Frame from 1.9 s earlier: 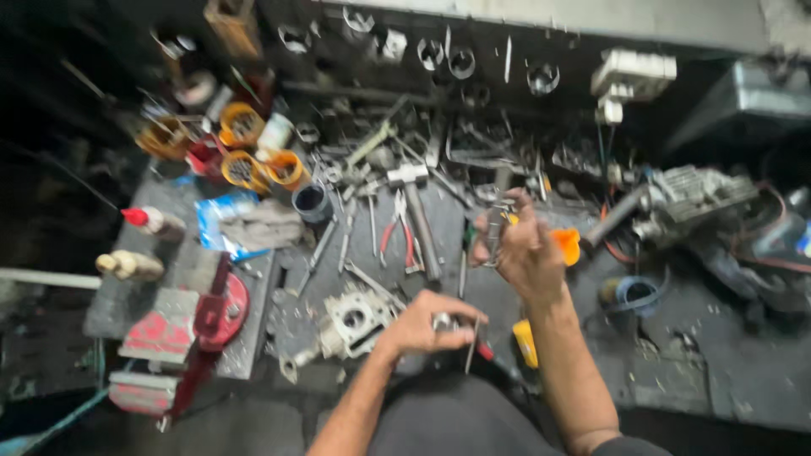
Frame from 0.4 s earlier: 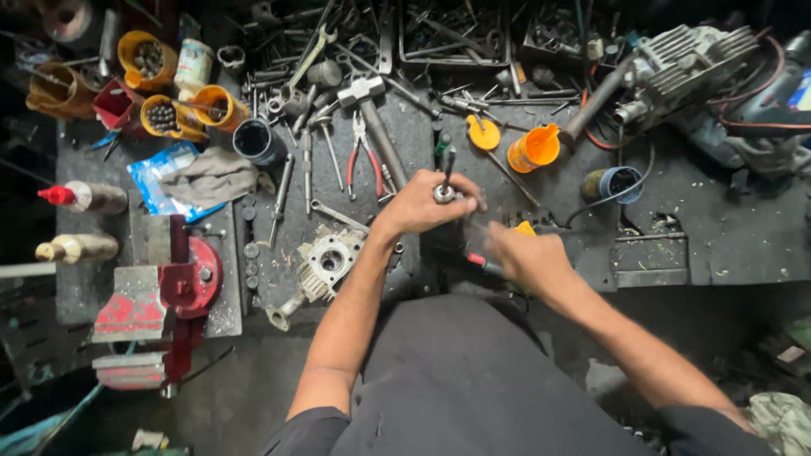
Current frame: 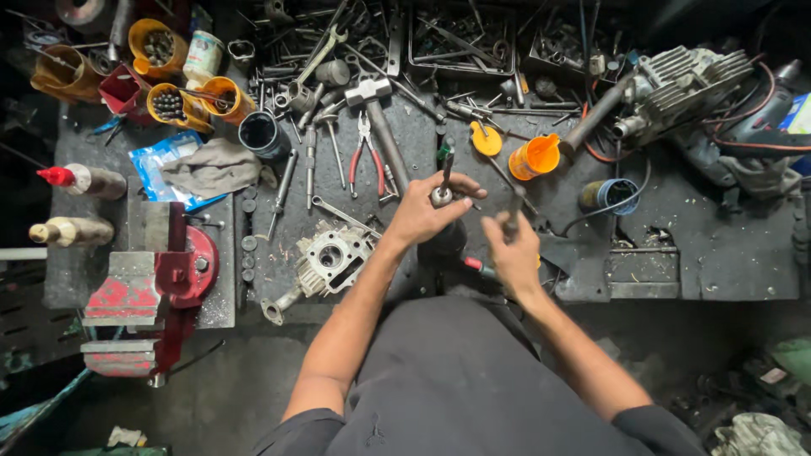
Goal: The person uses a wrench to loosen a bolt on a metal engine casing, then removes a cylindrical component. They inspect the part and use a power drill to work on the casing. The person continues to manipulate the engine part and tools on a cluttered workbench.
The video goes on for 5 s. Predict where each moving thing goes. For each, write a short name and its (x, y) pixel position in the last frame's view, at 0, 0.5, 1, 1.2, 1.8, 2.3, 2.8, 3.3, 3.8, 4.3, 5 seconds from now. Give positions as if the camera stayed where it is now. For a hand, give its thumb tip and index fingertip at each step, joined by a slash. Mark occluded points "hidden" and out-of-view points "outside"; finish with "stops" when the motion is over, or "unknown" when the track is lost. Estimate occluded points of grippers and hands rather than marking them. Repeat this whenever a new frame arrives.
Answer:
grey-blue power drill: (446, 243) (443, 253) (439, 263) (441, 263) (449, 222) (462, 217) stops
thick steel punch rod: (513, 215) (481, 216) (478, 223) (476, 223) (490, 188) (540, 177) (520, 218) (511, 232) (531, 187) (488, 154) (490, 137)
T-shaped chuck key: hidden (454, 216) (450, 233) (451, 236) (461, 193) (482, 179) (488, 179) (493, 174) (492, 175) (482, 181) (479, 177)
thin steel drill bit: (447, 170) (439, 189) (427, 215) (428, 215) (434, 172) (466, 161) (475, 159) (479, 158) (478, 158) (468, 167) (464, 173)
left hand: (466, 204)/(475, 187) (451, 235)/(438, 195) (440, 245)/(432, 213) (442, 245)/(435, 212) (466, 199)/(470, 161) (490, 190)/(497, 178) (493, 194)/(499, 181) (497, 186)/(505, 172) (494, 186)/(500, 171) (488, 191)/(473, 163) (479, 183)/(459, 163)
right hand: (487, 224)/(495, 227) (462, 215)/(459, 214) (458, 225)/(456, 227) (460, 230)/(459, 234) (466, 203)/(473, 207) (536, 184)/(534, 173) (508, 233)/(505, 216) (500, 231)/(506, 237) (518, 183)/(524, 175) (480, 158)/(476, 166) (487, 126)/(468, 150)

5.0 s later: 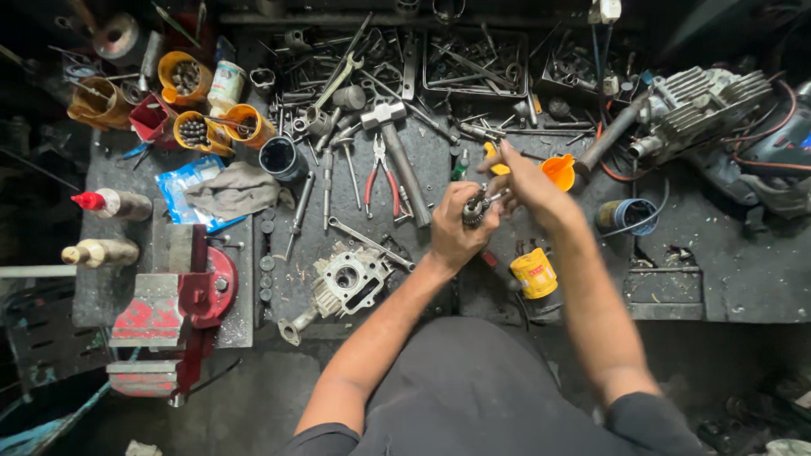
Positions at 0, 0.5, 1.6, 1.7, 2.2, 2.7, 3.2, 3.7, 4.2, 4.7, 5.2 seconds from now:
thick steel punch rod: (504, 158) hidden hidden hidden hidden hidden (639, 280) (603, 305) (605, 349) (635, 352) (541, 224)
T-shaped chuck key: (494, 198) (495, 175) (471, 185) (471, 186) (487, 193) (467, 205) (502, 176) (503, 174) (502, 172) (505, 173) (502, 183)
left hand: (495, 206)/(475, 187) (508, 195)/(481, 173) (472, 213)/(467, 189) (473, 211)/(466, 187) (494, 210)/(499, 195) (473, 228)/(481, 197) (504, 191)/(512, 176) (502, 194)/(510, 179) (501, 194)/(507, 183) (503, 192)/(508, 183) (498, 196)/(503, 178)
right hand: (501, 148)/(482, 171) (441, 165)/(476, 181) (480, 136)/(473, 143) (472, 136)/(466, 141) (529, 150)/(512, 136) (447, 198)/(466, 191) (658, 289)/(648, 263) (545, 279)/(545, 288) (540, 273)/(538, 283) (580, 316)/(580, 302) (521, 221)/(524, 224)

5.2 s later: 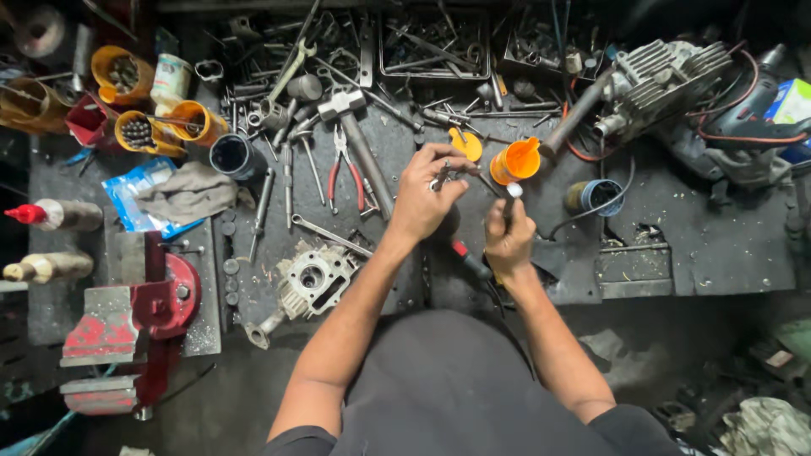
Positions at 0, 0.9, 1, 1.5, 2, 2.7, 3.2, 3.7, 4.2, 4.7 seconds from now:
grey-blue power drill: (447, 228) (445, 224) (442, 222) (436, 217) (442, 224) (417, 235) (410, 222) stops
thick steel punch rod: (511, 209) hidden hidden hidden hidden (441, 195) stops
T-shaped chuck key: (466, 170) (467, 180) (466, 182) (501, 170) (481, 175) (457, 181) stops
thin steel drill bit: hidden (449, 170) (446, 169) (446, 173) (446, 162) (484, 204) (412, 234) (395, 237) (426, 233) (455, 214)
left hand: (461, 184)/(465, 165) (425, 193)/(436, 164) (422, 193)/(437, 162) (454, 209)/(413, 162) (438, 208)/(423, 160) (409, 168)/(385, 146) (406, 231)/(410, 222) (370, 245)/(368, 234) (390, 258)/(385, 246) (409, 258)/(403, 248)
right hand: (490, 207)/(494, 210) (464, 173)/(459, 158) (464, 179)/(459, 156) (485, 171)/(502, 165) (457, 182)/(450, 158) (477, 204)/(469, 202) (418, 251)/(415, 240) (415, 247)/(410, 236) (441, 229)/(443, 218) (476, 213)/(477, 208)

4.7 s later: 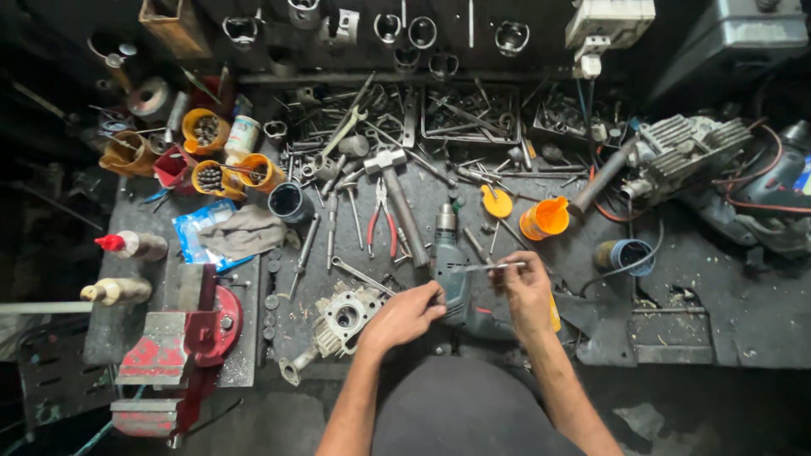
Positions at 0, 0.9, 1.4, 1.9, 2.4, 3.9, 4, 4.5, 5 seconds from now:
thin steel drill bit: (488, 267) (477, 259) (477, 269) (466, 277) stops
left hand: (443, 307)/(437, 297) (449, 274)/(448, 261) (443, 272)/(438, 258) (442, 274)/(437, 256) (457, 274)/(436, 255) (460, 275)/(454, 260) (461, 275)/(447, 255) (461, 275)/(450, 251) (461, 275)/(452, 257)
right hand: (509, 267)/(510, 263) (490, 267)/(488, 260) (479, 271)/(481, 264) (468, 278)/(472, 272) (475, 275)/(479, 267) (472, 281)/(478, 279) stops

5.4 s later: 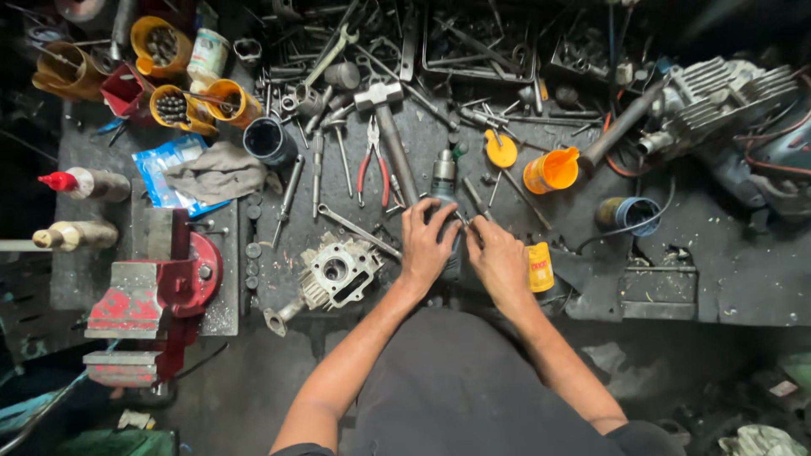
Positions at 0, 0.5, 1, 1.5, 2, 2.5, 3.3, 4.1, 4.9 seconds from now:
grey-blue power drill: (451, 231) (451, 232) (451, 231) (452, 232) (455, 230) (451, 231) (418, 259) (414, 258) (419, 252)
thin steel drill bit: (464, 223) (459, 226) (515, 196) (534, 86) hidden hidden hidden hidden hidden
round-headed grinding bit: (338, 114) (338, 114) (338, 114) (338, 114) (338, 114) (338, 114) (338, 114) (336, 105) (368, 209)
left hand: (457, 224)/(452, 204) (455, 227)/(444, 201) (461, 227)/(452, 205) (460, 224)/(445, 212) (460, 226)/(445, 214) (456, 226)/(429, 202) (375, 197)/(397, 190) (350, 92)/(343, 89) (389, 219)/(386, 198)
right hand: (466, 230)/(473, 228) (464, 234)/(471, 229) (501, 195)/(512, 189) (509, 71)/(513, 55) (484, 204)/(480, 196) (437, 162)/(441, 165) (415, 285)/(417, 231) (415, 289)/(412, 236) (417, 281)/(421, 227)

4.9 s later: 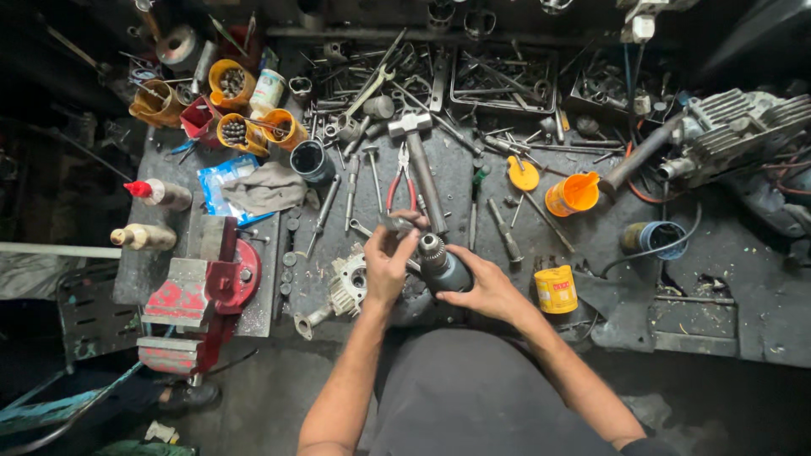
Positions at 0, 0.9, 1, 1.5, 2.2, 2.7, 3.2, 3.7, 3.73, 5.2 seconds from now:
grey-blue power drill: (444, 270) (445, 278) (445, 279) (446, 288) (470, 269) (477, 265) (473, 270) stops
round-headed grinding bit: (397, 224) (418, 233) (418, 240) (409, 258) (442, 252) (471, 228) (477, 199) hidden hidden hidden
left hand: (416, 234)/(414, 215) (428, 252)/(436, 239) (429, 255)/(436, 244) (424, 269)/(430, 259) (458, 261)/(459, 249) (471, 242)/(472, 234) (469, 241)/(472, 234) (459, 239)/(463, 246) (459, 239)/(462, 246) (467, 244)/(466, 248)
right hand: (441, 298)/(447, 246) (441, 305)/(448, 253) (441, 308)/(449, 255) (443, 316)/(445, 263) (461, 288)/(470, 245) (490, 245)/(482, 219) (482, 201)/(468, 189) (492, 58)/(491, 45) (490, 57)/(489, 46) (481, 78)/(471, 52)

